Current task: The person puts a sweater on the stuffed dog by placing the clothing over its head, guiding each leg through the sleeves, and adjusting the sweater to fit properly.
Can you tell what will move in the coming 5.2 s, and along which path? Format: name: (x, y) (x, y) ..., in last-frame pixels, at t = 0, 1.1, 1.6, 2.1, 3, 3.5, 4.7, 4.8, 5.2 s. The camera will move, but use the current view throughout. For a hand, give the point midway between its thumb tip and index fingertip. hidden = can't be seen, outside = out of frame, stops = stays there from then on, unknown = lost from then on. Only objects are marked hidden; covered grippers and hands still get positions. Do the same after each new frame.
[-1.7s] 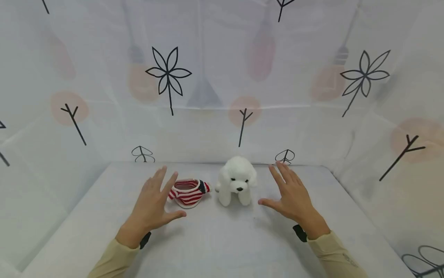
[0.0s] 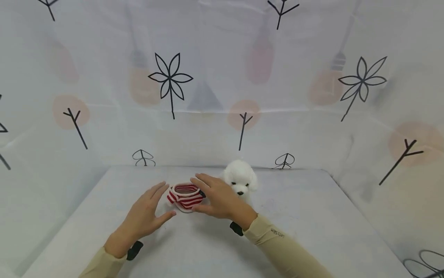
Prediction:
red and white striped sweater: (186, 197) (185, 196) (188, 199) (188, 201) (199, 186) (225, 169) (239, 168) stops
left hand: (177, 201) (183, 197) (187, 197) (187, 202) (196, 185) (222, 165) (239, 168) stops
right hand: (197, 195) (195, 199) (199, 197) (199, 198) (211, 184) (238, 165) (249, 173) (247, 173) (250, 169)

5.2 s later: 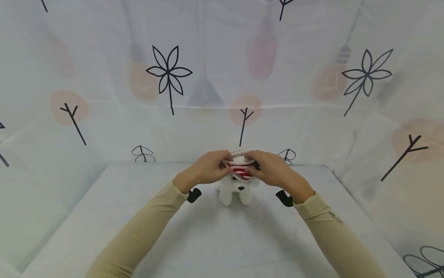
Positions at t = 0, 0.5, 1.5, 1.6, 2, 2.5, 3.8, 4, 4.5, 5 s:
red and white striped sweater: (240, 168) (241, 171) (227, 171) (224, 172) (223, 174) (222, 185) (222, 183) (220, 185) (221, 188) (219, 192)
white stuffed dog: (237, 186) (236, 184) (222, 181) (220, 181) (219, 184) (218, 179) stops
left hand: (238, 168) (240, 178) (226, 178) (224, 179) (222, 180) (218, 189) (220, 185) (221, 186) (221, 189) (218, 192)
right hand: (251, 166) (253, 175) (236, 176) (234, 177) (235, 179) (236, 188) (235, 184) (233, 185) (232, 187) (232, 193)

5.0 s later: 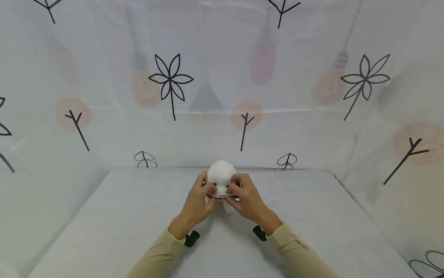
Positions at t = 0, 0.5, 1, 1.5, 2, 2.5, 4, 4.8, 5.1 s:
red and white striped sweater: (221, 196) (223, 196) (222, 197) (224, 197) (223, 192) (222, 177) (224, 175) (219, 181) (221, 181)
left hand: (220, 196) (221, 187) (219, 184) (222, 182) (223, 184) (219, 184) (221, 184) (222, 185) (222, 187)
right hand: (234, 197) (235, 185) (235, 185) (236, 181) (239, 178) (230, 190) (230, 196) (229, 194) (227, 197)

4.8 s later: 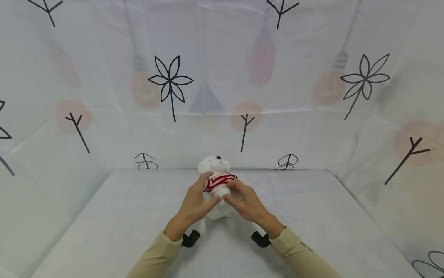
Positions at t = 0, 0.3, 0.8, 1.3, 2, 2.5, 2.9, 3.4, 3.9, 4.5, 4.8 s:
red and white striped sweater: (220, 182) (221, 182) (227, 183) (218, 189) (220, 191) (220, 197) (223, 193) (228, 204) stops
white stuffed dog: (219, 188) (219, 189) (221, 189) (223, 194) (221, 216) (221, 218) (225, 215) (224, 219) (225, 219) (227, 218) (228, 217)
left hand: (223, 186) (223, 188) (224, 190) (225, 189) (223, 186) (225, 190) (228, 190) (225, 191) (226, 191) (228, 194) (226, 196)

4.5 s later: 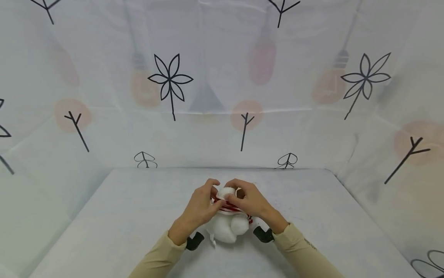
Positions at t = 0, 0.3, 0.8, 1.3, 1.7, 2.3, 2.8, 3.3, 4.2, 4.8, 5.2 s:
red and white striped sweater: (229, 206) (228, 205) (225, 205) (221, 197) (219, 192) (217, 194) (219, 188) (223, 187) (228, 189) stops
white stuffed dog: (227, 217) (227, 216) (225, 213) (220, 207) (217, 204) (221, 204) (219, 202) (218, 202) (219, 205) (219, 206) (222, 209)
left hand: (228, 193) (226, 196) (226, 196) (220, 187) (214, 183) (215, 189) (222, 191) (219, 190) (224, 193) (225, 195) (227, 194)
right hand: (231, 193) (232, 192) (231, 189) (228, 192) (227, 201) (234, 195) (235, 190) stops

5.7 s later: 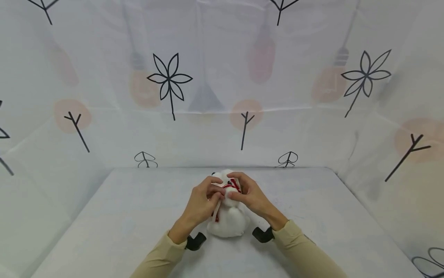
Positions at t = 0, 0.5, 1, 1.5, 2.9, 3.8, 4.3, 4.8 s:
red and white striped sweater: (228, 188) (226, 197) (226, 196) (223, 196) (228, 200) (222, 198) (221, 196) (222, 188)
white stuffed dog: (227, 207) (228, 210) (228, 212) (226, 211) (228, 211) (226, 208) (224, 197) (225, 192)
left hand: (228, 189) (232, 189) (231, 192) (226, 195) (230, 198) (230, 197) (224, 191) (216, 190)
right hand: (234, 187) (233, 192) (233, 193) (232, 195) (241, 188) (234, 192) (239, 186) (245, 183)

